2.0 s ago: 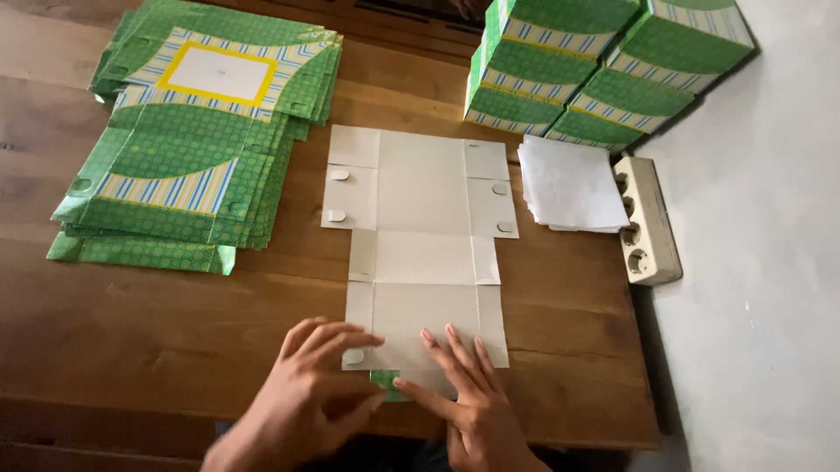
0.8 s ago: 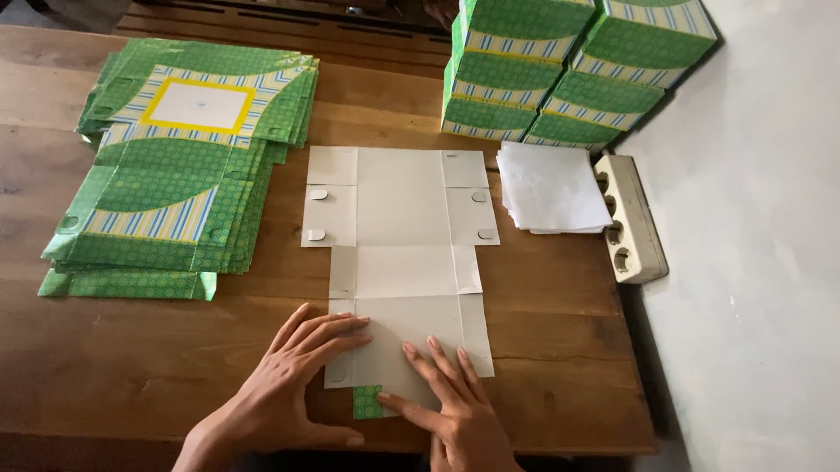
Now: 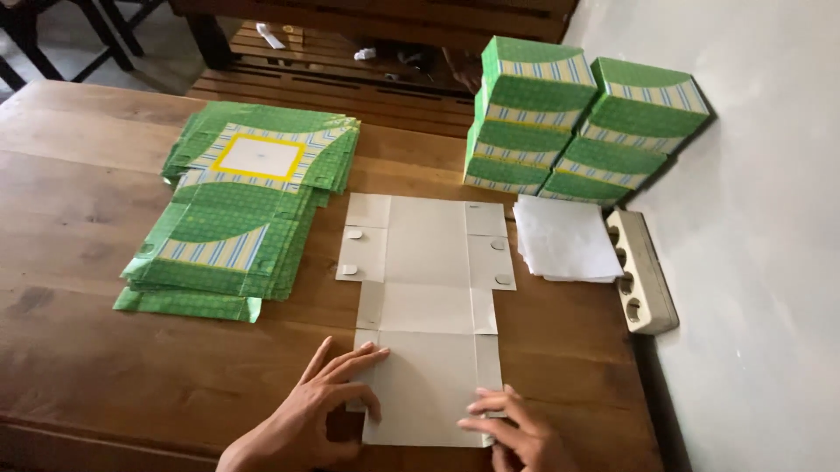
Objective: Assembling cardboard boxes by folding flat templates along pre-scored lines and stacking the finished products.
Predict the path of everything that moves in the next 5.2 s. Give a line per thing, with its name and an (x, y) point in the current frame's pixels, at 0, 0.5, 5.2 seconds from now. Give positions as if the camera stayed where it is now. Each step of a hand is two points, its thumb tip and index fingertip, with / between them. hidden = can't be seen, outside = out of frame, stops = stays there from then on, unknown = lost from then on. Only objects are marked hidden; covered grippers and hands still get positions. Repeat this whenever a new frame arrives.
left hand: (357, 443)/(371, 427) (378, 405)/(356, 400) (376, 383)/(383, 375)
right hand: (507, 439)/(461, 428) (490, 405)/(494, 409) (396, 383)/(437, 353)

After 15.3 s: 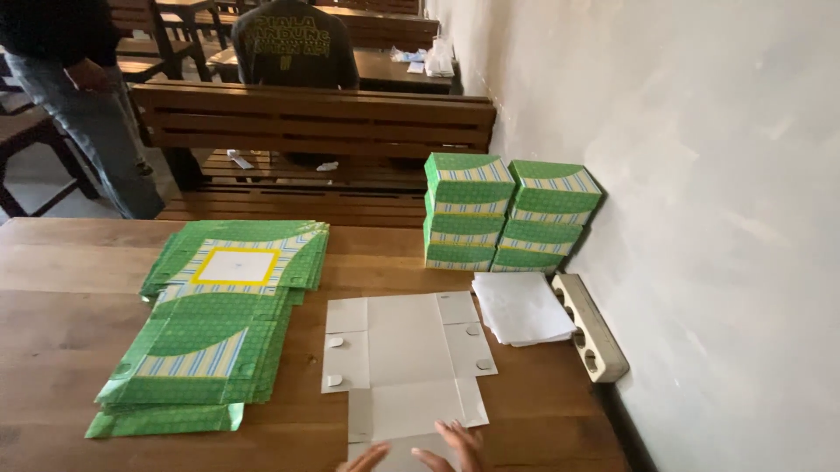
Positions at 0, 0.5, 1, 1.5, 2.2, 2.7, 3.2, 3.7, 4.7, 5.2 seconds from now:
right hand: (421, 455)/(431, 433) (420, 454)/(417, 439) (399, 454)/(410, 432) (417, 448)/(419, 427) (425, 436)/(420, 426) (412, 449)/(418, 429) (418, 451)/(419, 427) (415, 452)/(417, 428) (404, 457)/(417, 427) (481, 460)/(494, 456)

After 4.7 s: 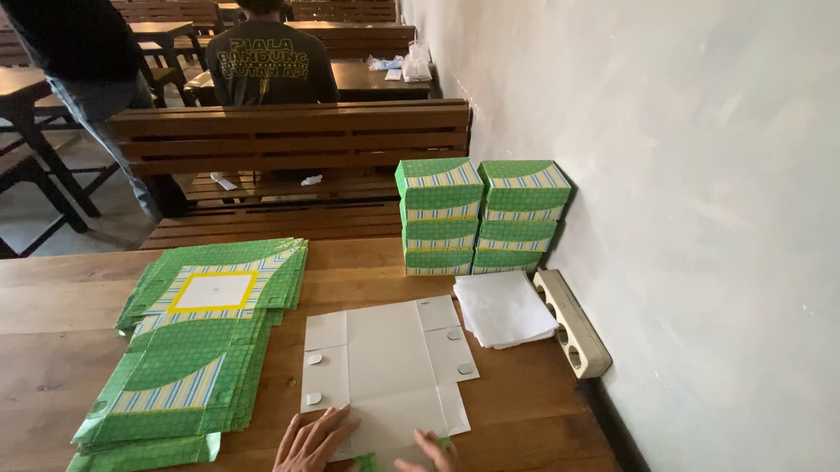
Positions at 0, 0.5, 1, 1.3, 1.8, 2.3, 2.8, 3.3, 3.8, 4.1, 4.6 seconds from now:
flat cardboard box template, green outside and white inside: (395, 416) (397, 426) (382, 399) (382, 397) (385, 399) (379, 398) (380, 411) (377, 421) stops
right hand: outside/(412, 440) outside/(480, 469) (487, 380)/(485, 357) (443, 368)/(444, 367) (431, 371)/(443, 388) (420, 382)/(421, 381) (424, 368)/(426, 362) (420, 415)/(414, 345) (421, 439)/(412, 341) (419, 403)/(418, 340) (425, 374)/(419, 344)

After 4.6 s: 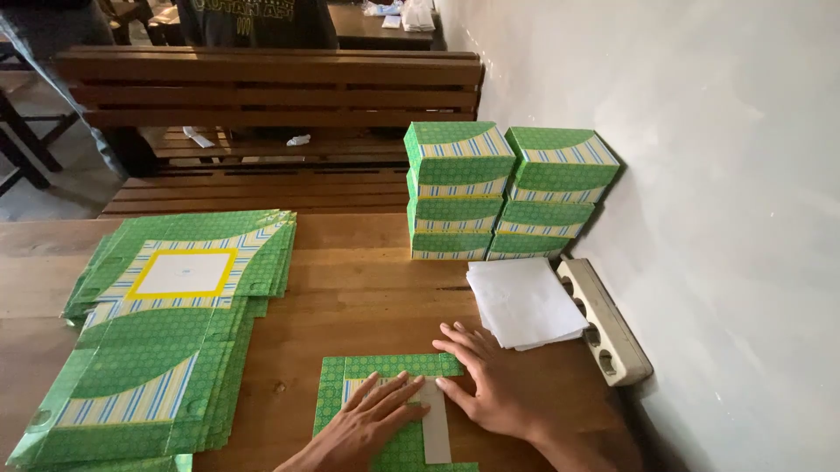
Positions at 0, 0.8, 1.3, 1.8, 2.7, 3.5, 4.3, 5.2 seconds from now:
flat cardboard box template, green outside and white inside: (387, 435) (383, 448) (388, 444) (396, 436) (398, 436) (397, 436) (405, 436) (409, 440)
left hand: (408, 464)/(427, 410) (359, 417)/(331, 361) (380, 388)/(335, 366) (368, 403)/(348, 369) (376, 427)/(351, 355) (342, 433)/(329, 362) (376, 434)/(386, 400) (360, 384)/(365, 347)
right hand: (438, 380)/(431, 344) (445, 454)/(383, 417) (448, 427)/(388, 421) (443, 425)/(397, 415) (446, 422)/(399, 414) (442, 421)/(397, 416) (419, 434)/(380, 415) (402, 456)/(372, 419)

